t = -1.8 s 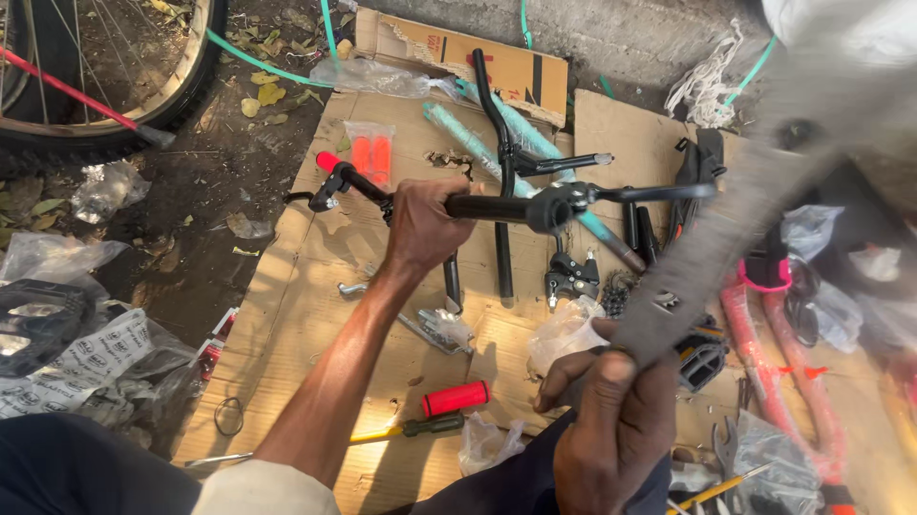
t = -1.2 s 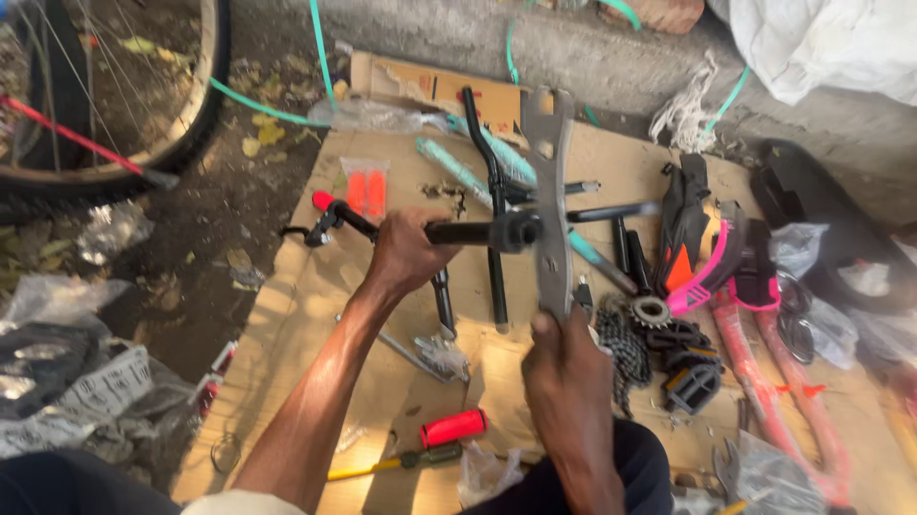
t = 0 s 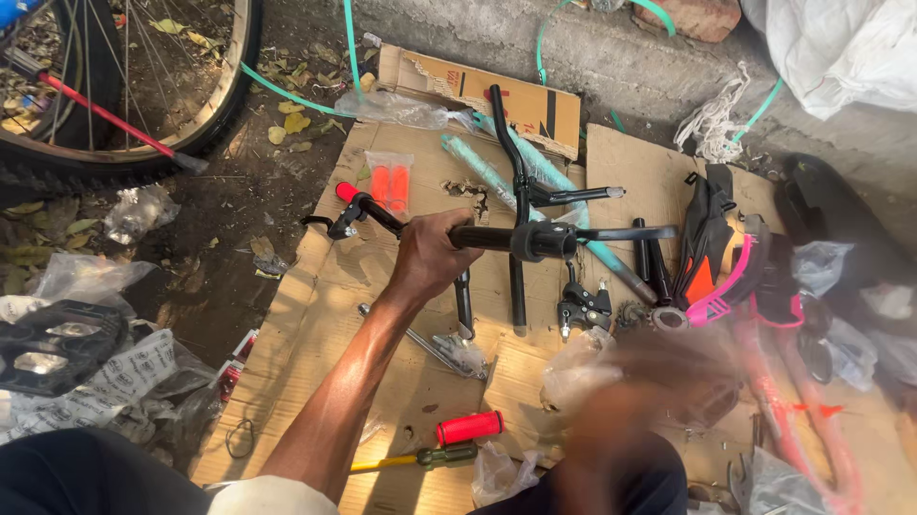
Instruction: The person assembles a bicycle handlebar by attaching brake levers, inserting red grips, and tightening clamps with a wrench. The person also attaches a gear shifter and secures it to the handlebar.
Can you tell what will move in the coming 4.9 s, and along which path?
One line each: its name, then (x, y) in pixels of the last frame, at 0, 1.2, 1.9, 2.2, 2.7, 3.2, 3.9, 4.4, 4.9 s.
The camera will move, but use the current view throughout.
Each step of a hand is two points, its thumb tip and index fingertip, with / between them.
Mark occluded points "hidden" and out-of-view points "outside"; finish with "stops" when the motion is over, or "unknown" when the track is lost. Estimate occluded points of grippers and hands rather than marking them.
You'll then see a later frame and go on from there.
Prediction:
black handlebar with stem: (413, 236) (445, 244) (470, 223) (468, 218) (476, 212) (483, 211) (491, 200) (497, 191) (505, 188)
flat steel wrench: (716, 365) outside outside (632, 222) (685, 205) (649, 354) (550, 400) stops
red handlebar grip: (470, 426) (470, 426) (470, 426) (470, 426) (470, 426) (470, 426) (611, 379) (789, 276) (816, 174)
black brake lever: (562, 237) (553, 253) (557, 229) (539, 227) (543, 219) (548, 215) (637, 214) (645, 206) hidden
left hand: (477, 243)/(456, 242) (532, 280)/(499, 224) (555, 253)/(526, 208) (549, 245)/(523, 202) (554, 237)/(531, 193) (575, 242)/(547, 193) (589, 206)/(567, 197) (598, 185)/(572, 185) (605, 187)/(581, 185)
right hand: (646, 317)/(628, 317) (698, 365)/(672, 352) outside/(909, 388) (560, 317)/(548, 316) (570, 267)/(568, 278) (558, 407)/(545, 413) (526, 393)/(515, 370) (614, 317)/(618, 284) (734, 215)/(770, 189)

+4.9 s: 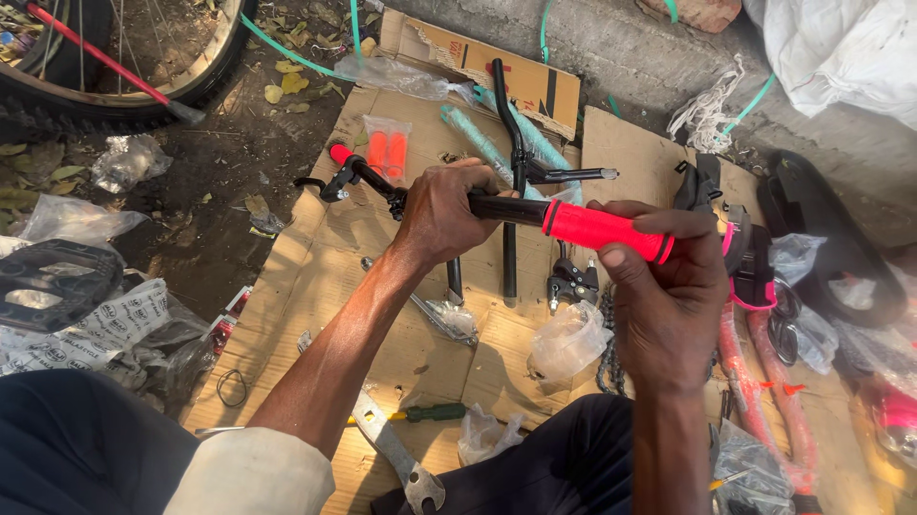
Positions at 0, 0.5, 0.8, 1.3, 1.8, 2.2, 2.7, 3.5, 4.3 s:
black handlebar with stem: (405, 202) (403, 207) (407, 204) (419, 211) (423, 217) (417, 227) (419, 236) (420, 251) (422, 258)
red handlebar grip: (608, 232) (593, 232) (589, 239) (657, 300) (604, 246) (574, 263) (563, 272) (560, 294) (569, 289)
left hand: (512, 203)/(489, 199) (514, 205)/(486, 206) (516, 202)/(491, 200) (522, 212)/(497, 211) (528, 216)/(505, 217) (528, 229)/(503, 233) (530, 238)/(504, 241) (528, 268)/(507, 254) (542, 277)/(500, 261)
right hand: (607, 249)/(644, 222) (578, 227)/(596, 211) (572, 283)/(580, 212) (639, 339)/(644, 288) (590, 269)/(584, 222) (567, 281)/(591, 268) (559, 296)/(577, 267) (563, 311)/(614, 290) (582, 268)/(600, 266)

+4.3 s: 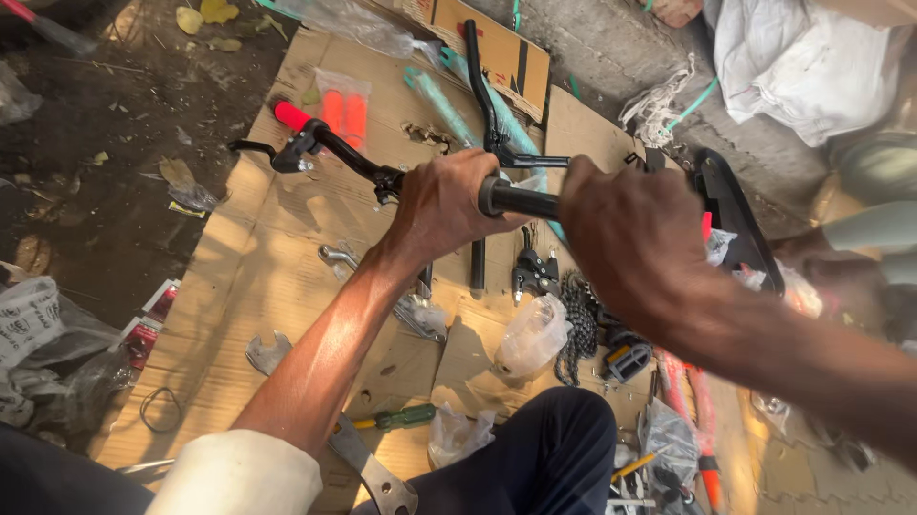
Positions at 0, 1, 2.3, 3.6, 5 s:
black handlebar with stem: (393, 182) (391, 196) (366, 192) (364, 184) (347, 226)
flat steel wrench: (362, 461) (344, 440) (736, 377) (630, 264) (363, 404)
red handlebar grip: (616, 215) (589, 217) (526, 204) (497, 194) outside
black brake lever: (494, 196) (477, 199) (446, 192) (441, 187) hidden
left hand: (526, 214)/(482, 194) (511, 229)/(478, 202) (481, 219)/(452, 199) (485, 216)/(452, 168) (102, 7)/(105, 59)
right hand: (586, 202)/(605, 200) (357, 466)/(368, 429) (638, 321)/(630, 322) (616, 291)/(613, 285) (480, 360)/(512, 330)

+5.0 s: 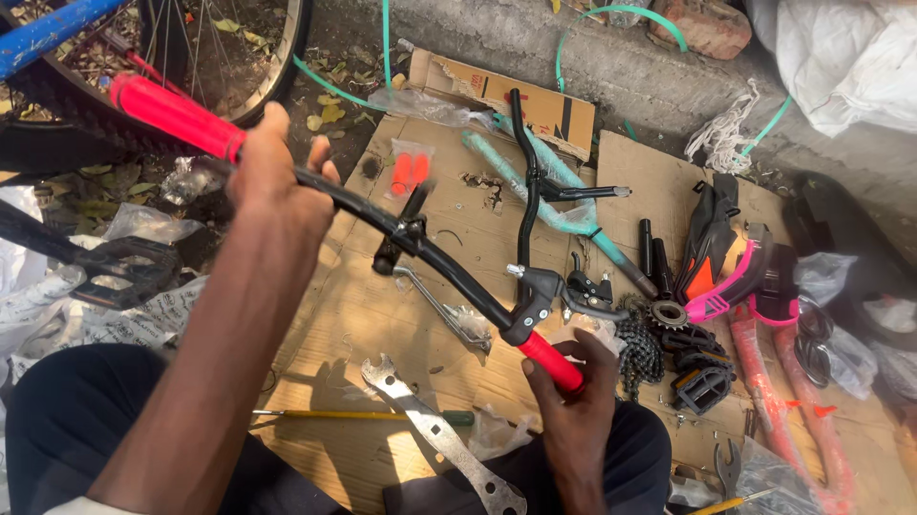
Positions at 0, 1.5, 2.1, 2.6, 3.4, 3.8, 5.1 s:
black handlebar with stem: (408, 237) (390, 210) (407, 204) (417, 184) (434, 174) (424, 167) (367, 171)
flat steel wrench: (441, 436) (441, 436) (441, 436) (441, 436) (441, 436) (441, 436) (450, 416)
red handlebar grip: (178, 117) (222, 172) (230, 155) (249, 134) (266, 124) (254, 125) hidden
black brake lever: hidden (298, 219) (310, 189) (326, 152) (337, 107) (326, 112) hidden
left hand: (269, 105)/(269, 138) (276, 149)/(294, 185) (294, 153)/(302, 170) (308, 123)/(317, 139) (342, 114)/(348, 112) (304, 106)/(324, 125) (391, 173)/(375, 176)
right hand: (528, 365)/(560, 338) (528, 248)/(540, 232) (537, 242)/(548, 230) (544, 216)/(557, 209) (550, 199)/(559, 193) (544, 182)/(555, 182) (448, 441)/(450, 404)

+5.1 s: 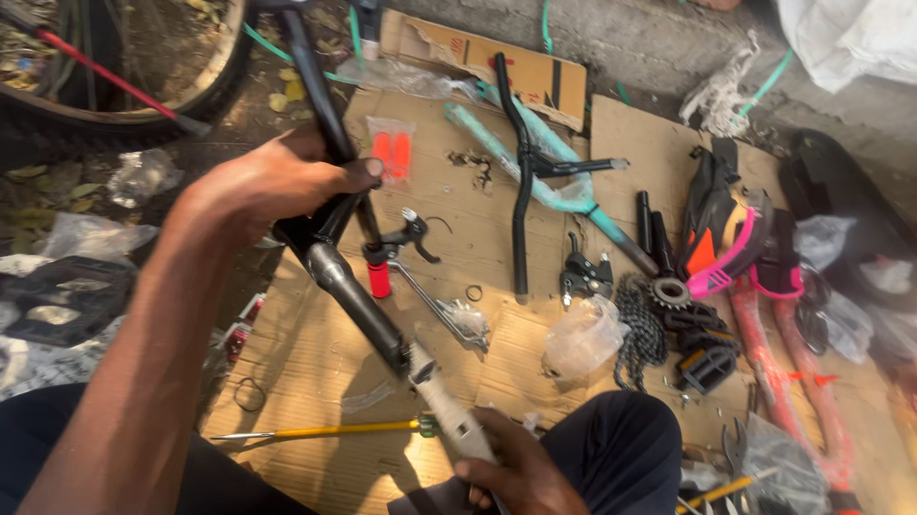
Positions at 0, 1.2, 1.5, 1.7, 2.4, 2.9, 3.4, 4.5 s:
black handlebar with stem: (348, 175) (350, 187) (344, 177) (345, 176) (332, 178) (328, 175) (331, 176) (350, 204)
flat steel wrench: (456, 422) (402, 253) (393, 256) (391, 240) (374, 175) (379, 227) (362, 249) (414, 384)
black brake lever: hidden (362, 12) (356, 0) outside (345, 18) (339, 21) (335, 14) (378, 34)
left hand: (377, 177)/(358, 179) (365, 175)/(321, 160) (357, 173)/(325, 152) (342, 183)/(314, 165) (330, 183)/(281, 140) (321, 187)/(316, 170) (295, 216)/(294, 206) (374, 221)/(382, 199)
right hand: (460, 465)/(458, 419) (428, 299)/(423, 295) (409, 315)/(406, 307) (428, 296)/(423, 285) (412, 275)/(420, 218) (421, 280)/(407, 232) (395, 301)/(392, 246) (468, 461)/(472, 445)

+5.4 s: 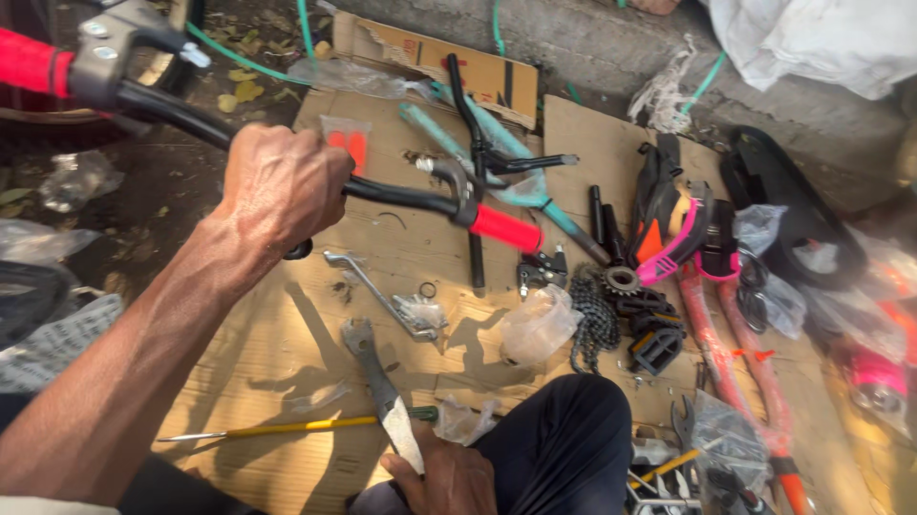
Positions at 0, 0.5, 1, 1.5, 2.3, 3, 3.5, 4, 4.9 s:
black handlebar with stem: (301, 172) (316, 217) (322, 210) (304, 238) (314, 242) (273, 193) (293, 183) (285, 191) (271, 170)
flat steel wrench: (390, 408) (375, 416) (375, 416) (375, 416) (375, 416) (360, 364) (374, 408) (414, 223) (395, 314)
red handlebar grip: (29, 63) (67, 125) (71, 118) (15, 163) (62, 168) (133, 94) (183, 41) (200, 43) outside
black brake lever: (129, 31) (184, 120) (182, 114) (155, 136) (165, 144) (239, 88) (292, 47) (304, 52) outside
left hand: (324, 183)/(316, 186) (340, 222)/(337, 221) (350, 217)/(317, 177) (329, 219)/(341, 258) (325, 211)/(326, 253) (327, 209)/(288, 236) (306, 164)/(267, 172) (309, 171)/(273, 181) (291, 133)/(271, 167)
right hand: (392, 454)/(423, 420) (444, 266)/(479, 229) (440, 258)/(465, 219) (442, 244)/(470, 217) (408, 206)/(430, 221) (347, 377)/(363, 352) (384, 457)/(388, 423) (415, 324)/(440, 265) (408, 372)/(427, 334)

